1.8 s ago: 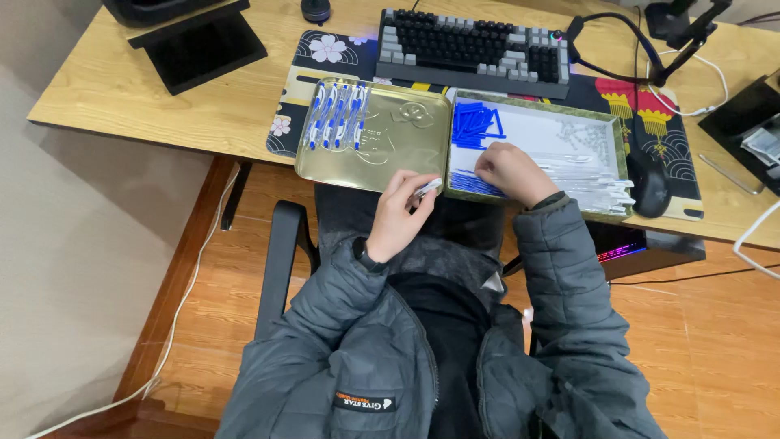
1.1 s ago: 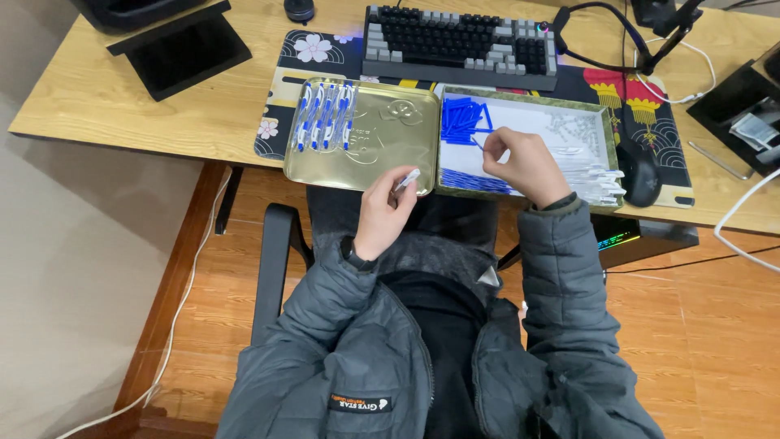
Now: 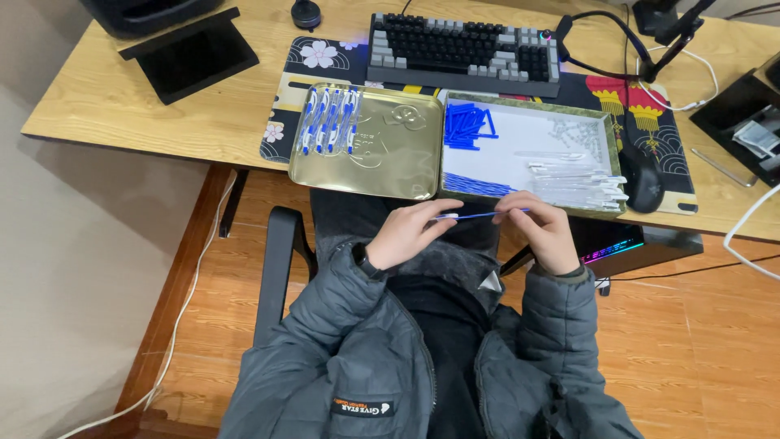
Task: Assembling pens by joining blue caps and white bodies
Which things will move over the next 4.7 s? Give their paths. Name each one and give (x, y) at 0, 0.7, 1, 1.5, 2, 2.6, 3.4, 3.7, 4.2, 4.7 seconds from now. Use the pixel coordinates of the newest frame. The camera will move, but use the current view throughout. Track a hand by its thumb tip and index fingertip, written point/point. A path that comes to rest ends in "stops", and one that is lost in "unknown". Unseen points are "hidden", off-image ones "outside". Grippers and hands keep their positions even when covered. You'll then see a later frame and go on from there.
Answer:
clear and white pen body: (439, 218) (433, 218) (437, 218) (444, 213) (439, 202) (435, 197) (439, 202) (442, 206) (439, 208) (433, 211)
blue pen cap: (487, 135) (487, 135) (487, 135) (487, 135) (487, 135) (485, 134) (503, 116) (500, 155) (475, 197) (466, 201)
left hand: (453, 219)/(459, 203) (450, 218)/(458, 210) (451, 220)/(458, 210) (448, 217)/(455, 197) (447, 205)/(446, 196) (443, 201)/(443, 192) (446, 207)/(448, 195) (448, 210)/(451, 198) (447, 210)/(457, 196) (449, 210)/(453, 201)
right hand: (509, 209)/(499, 209) (529, 196)/(518, 196) (515, 198)/(509, 189) (521, 189)/(538, 188) (489, 191)/(490, 179) (497, 130)/(492, 126) (506, 123)/(509, 99) (488, 162)/(496, 147) (463, 198)/(468, 192) (462, 204)/(461, 195)

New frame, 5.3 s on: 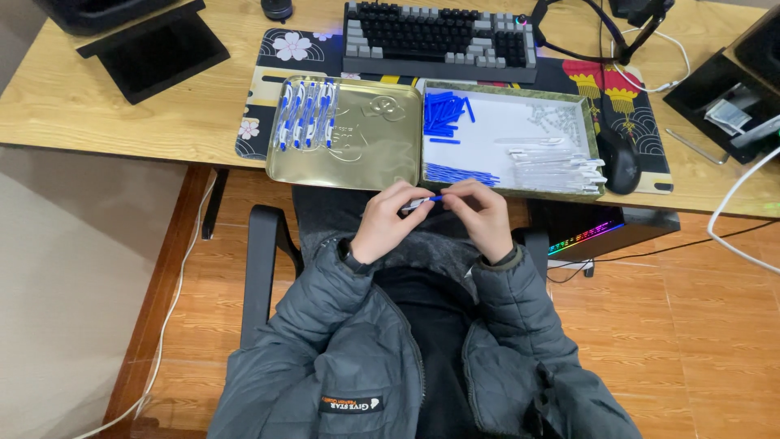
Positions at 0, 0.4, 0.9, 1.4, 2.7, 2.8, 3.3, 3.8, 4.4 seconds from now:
clear and white pen body: (414, 204) (418, 204) (418, 206) (420, 208) (432, 212) (431, 213) (437, 206) (438, 203) (438, 210)
left hand: (430, 201)/(432, 194) (432, 210)/(429, 190) (433, 212)/(431, 191) (435, 216)/(434, 193) (434, 213)/(440, 207) (433, 214)/(440, 208) (432, 208)/(439, 200) (430, 207)/(433, 199) (431, 210)/(432, 204)
right hand: (444, 196)/(444, 192) (437, 200)/(436, 197) (435, 204)/(434, 200) (436, 205)/(435, 200) (455, 213)/(445, 213) (455, 213)/(445, 213) (457, 204)/(438, 191) (474, 194)/(444, 187) (466, 206)/(442, 201)

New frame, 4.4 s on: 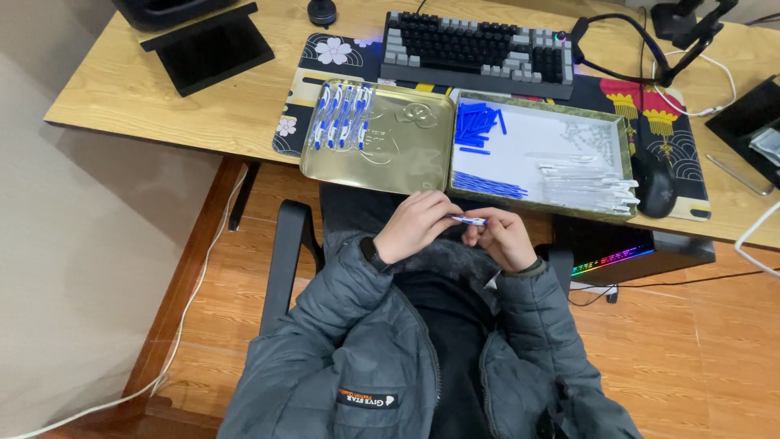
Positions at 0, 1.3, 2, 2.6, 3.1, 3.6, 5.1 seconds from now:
clear and white pen body: (464, 219) (468, 218) (465, 221) (466, 211) (467, 218) (463, 222) (407, 137)
left hand: (457, 219)/(459, 213) (459, 217)/(461, 212) (459, 222)/(462, 215) (460, 216)/(464, 207) (458, 218)/(461, 211) (459, 222)/(462, 216) (392, 148)/(402, 143)
right hand: (492, 218)/(468, 211) (496, 210)/(468, 209) (491, 212)/(470, 214) (502, 204)/(471, 198) (495, 210)/(469, 207) (486, 220)/(475, 225) (496, 205)/(472, 208)

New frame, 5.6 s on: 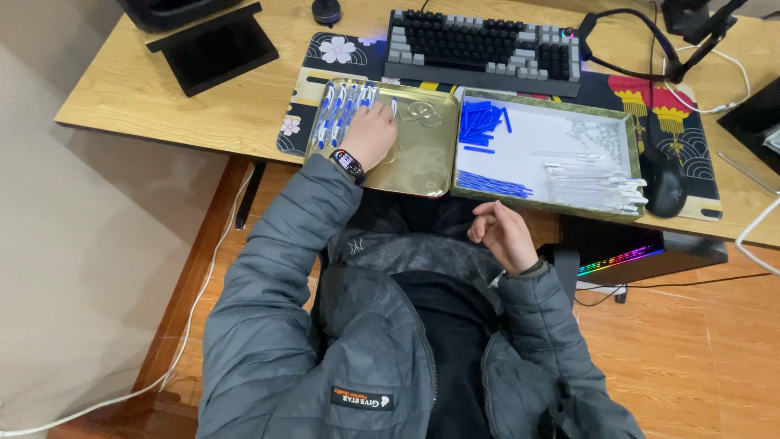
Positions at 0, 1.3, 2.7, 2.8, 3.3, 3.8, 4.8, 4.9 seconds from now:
clear and white pen body: hidden hidden (473, 192) (461, 218) (488, 197) (462, 191) (464, 193) (469, 194)
left hand: (390, 128)/(390, 125) (409, 137)/(407, 135) (469, 219)/(475, 196) (470, 226)/(478, 199) (465, 214)/(479, 199) (461, 212)/(474, 187) (464, 205)/(475, 195) (468, 209)/(478, 198)
right hand: (498, 204)/(473, 208) (510, 211)/(493, 214) (502, 189)/(489, 185) (487, 214)/(478, 205) (484, 201)/(481, 191) (525, 163)/(524, 163) (583, 131)/(580, 138) (579, 134)/(582, 134)

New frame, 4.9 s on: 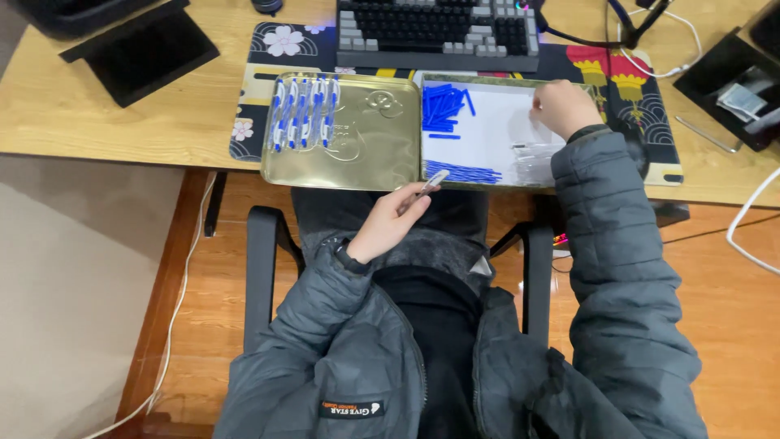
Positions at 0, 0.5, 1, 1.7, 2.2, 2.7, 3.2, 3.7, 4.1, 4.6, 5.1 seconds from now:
clear and white pen body: (428, 185) (425, 191) (426, 188) (428, 191) (429, 193) (424, 185) (421, 186) (416, 182) (414, 184) (406, 186) (407, 186)
thin blue ink refill: hidden hidden hidden hidden hidden hidden hidden hidden (470, 154) (474, 174) (485, 149)
left hand: (428, 201)/(437, 188) (424, 201)/(433, 190) (423, 200)/(432, 185) (416, 202)/(426, 186) (420, 203)/(429, 188) (417, 198)/(423, 184) (415, 197)/(421, 183) (411, 196)/(416, 182) (415, 199)/(416, 181) (406, 193)/(414, 178) (406, 194)/(420, 172)
right hand: (535, 109)/(539, 109) (534, 114)/(540, 113) (506, 119)/(511, 111) (452, 183)/(445, 173) (447, 185)/(441, 180) (441, 169)/(446, 154) (446, 171)/(447, 164) (458, 143)/(454, 137) (461, 149)/(450, 144) (454, 169)/(444, 144) (473, 149)/(475, 127)

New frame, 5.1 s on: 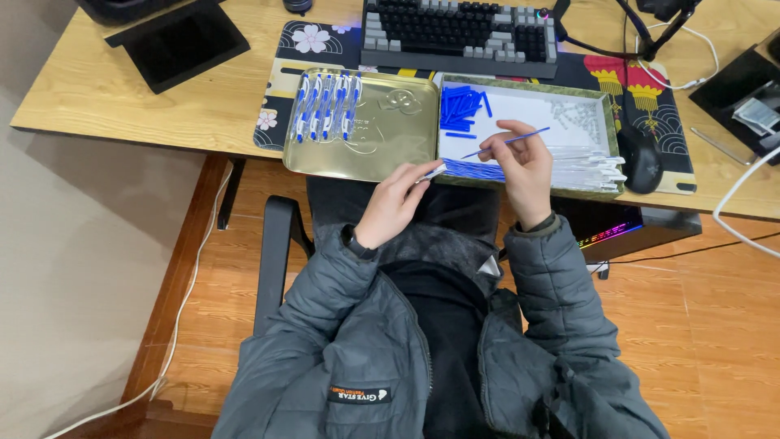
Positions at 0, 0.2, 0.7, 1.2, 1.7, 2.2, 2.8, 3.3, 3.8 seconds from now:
thin blue ink refill: (506, 143) (505, 140) (491, 150) (474, 162) (459, 167) hidden hidden hidden hidden
blue pen cap: (461, 135) (461, 135) (461, 135) (461, 135) (461, 135) (459, 134) (463, 146) (478, 131) (453, 168)
right hand: (494, 142)/(497, 121) (491, 146)/(518, 113) (477, 153)/(511, 124) (470, 160)/(470, 155) (473, 154)/(485, 147) (473, 136)/(472, 134) (473, 150)/(472, 144) (484, 140)/(482, 132) (447, 175)/(445, 165)

